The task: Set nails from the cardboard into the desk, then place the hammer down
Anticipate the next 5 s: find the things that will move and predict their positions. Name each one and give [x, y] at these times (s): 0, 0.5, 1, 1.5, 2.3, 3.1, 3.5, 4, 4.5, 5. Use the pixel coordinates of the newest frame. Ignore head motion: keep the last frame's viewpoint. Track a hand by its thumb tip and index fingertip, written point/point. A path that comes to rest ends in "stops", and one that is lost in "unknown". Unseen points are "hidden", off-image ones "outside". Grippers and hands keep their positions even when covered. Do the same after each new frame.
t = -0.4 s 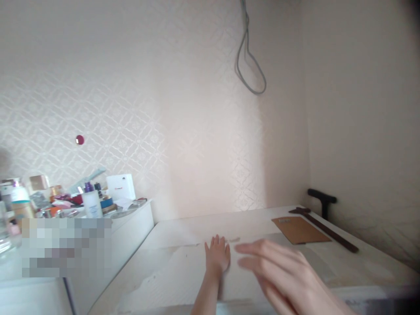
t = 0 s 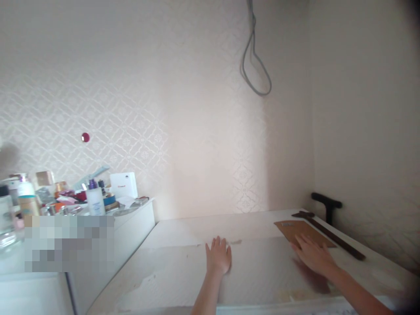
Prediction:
brown cardboard sheet: [304, 234] [260, 241] [230, 249] [231, 247] [232, 245] stops
small silver nail: hidden hidden hidden hidden [221, 235] [223, 232] [198, 215] [197, 219] [195, 223] [195, 223]
small silver nail: hidden hidden hidden hidden [224, 232] [224, 232] [224, 232] [224, 232] [224, 230] [208, 221]
left hand: [228, 247]/[224, 241] [225, 245]/[224, 239] [219, 247]/[218, 235] [218, 249]/[216, 235] [218, 235]/[220, 235] [221, 232]/[221, 233] [200, 216]/[200, 217] [194, 222]/[195, 221] [223, 233]/[224, 234] [209, 223]/[209, 224]
right hand: [293, 246]/[295, 239] [250, 264]/[249, 252] [236, 251]/[234, 236] [231, 242]/[232, 233] [232, 240]/[235, 232] stops

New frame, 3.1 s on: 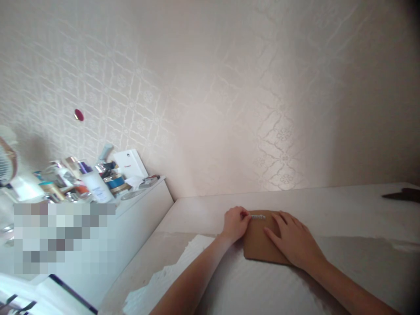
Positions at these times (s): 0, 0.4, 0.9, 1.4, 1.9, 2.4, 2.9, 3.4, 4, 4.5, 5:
small silver nail: [250, 216] [216, 194] [214, 198] [213, 203] stops
small silver nail: [253, 216] [253, 216] [253, 216] [252, 216] [228, 203] [212, 203] stops
small silver nail: [255, 216] [255, 216] [255, 216] [255, 216] [255, 216] [255, 216] [255, 215] [222, 202] [214, 207] [208, 212] [208, 212]
small silver nail: [257, 216] [257, 216] [257, 216] [257, 216] [257, 216] [257, 216] [257, 216] [257, 216] [257, 216] [251, 208] [211, 205]
left hand: [247, 216]/[248, 217] [218, 195]/[219, 195] [212, 201]/[213, 200] [250, 218]/[252, 218] [230, 203]/[230, 205] [213, 204]/[213, 203] [253, 218]/[254, 218] [223, 203]/[225, 202] [223, 203]/[226, 201] [251, 211]/[254, 211] [211, 204]/[212, 206]

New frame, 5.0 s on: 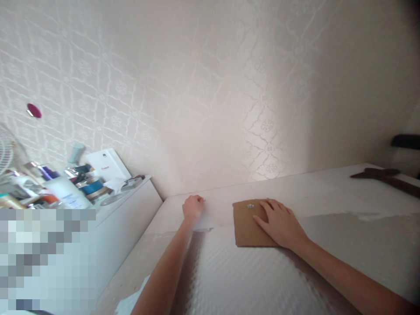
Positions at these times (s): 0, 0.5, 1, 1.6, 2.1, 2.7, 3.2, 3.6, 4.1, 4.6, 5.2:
small silver nail: [249, 207] [249, 207] [249, 206] [203, 201] stops
small silver nail: [251, 207] [251, 207] [251, 207] [251, 207] [251, 207] [245, 198] [203, 201] [203, 205] stops
small silver nail: [253, 207] [253, 207] [253, 207] [253, 207] [253, 207] [253, 207] [253, 207] [253, 207] [252, 205] [219, 195] [205, 204]
left hand: [201, 200]/[202, 201] [215, 197]/[217, 195] [247, 206]/[247, 206] [203, 201]/[203, 202] [221, 198]/[222, 198] [245, 199]/[247, 201] [202, 201]/[204, 202] [227, 200]/[229, 198] [250, 205]/[251, 206] [219, 193]/[220, 197] [228, 206]/[231, 204]

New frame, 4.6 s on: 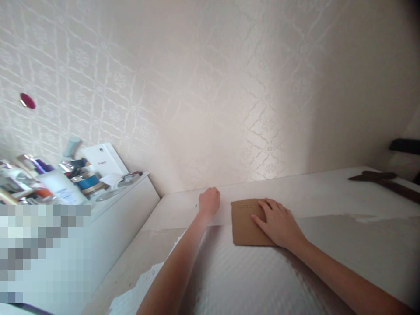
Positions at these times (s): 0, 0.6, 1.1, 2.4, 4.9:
brown cardboard sheet: [254, 223] [255, 222] [254, 230] [146, 243] [140, 246]
small silver nail: [217, 193] [203, 202] hidden hidden hidden
left hand: [218, 192]/[218, 196] [227, 205]/[229, 203] [250, 229]/[242, 220] [169, 236]/[150, 230] unknown
right hand: [256, 214]/[259, 204] [256, 214]/[259, 204] [260, 220]/[256, 213] [260, 245]/[255, 230] [192, 277]/[198, 242]

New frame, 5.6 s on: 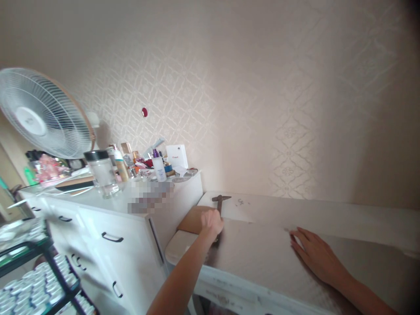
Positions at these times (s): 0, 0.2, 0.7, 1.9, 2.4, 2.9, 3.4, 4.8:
left hand: [220, 218]/[216, 219] [222, 218]/[217, 220] [226, 219]/[223, 219] [288, 241]/[277, 228] stops

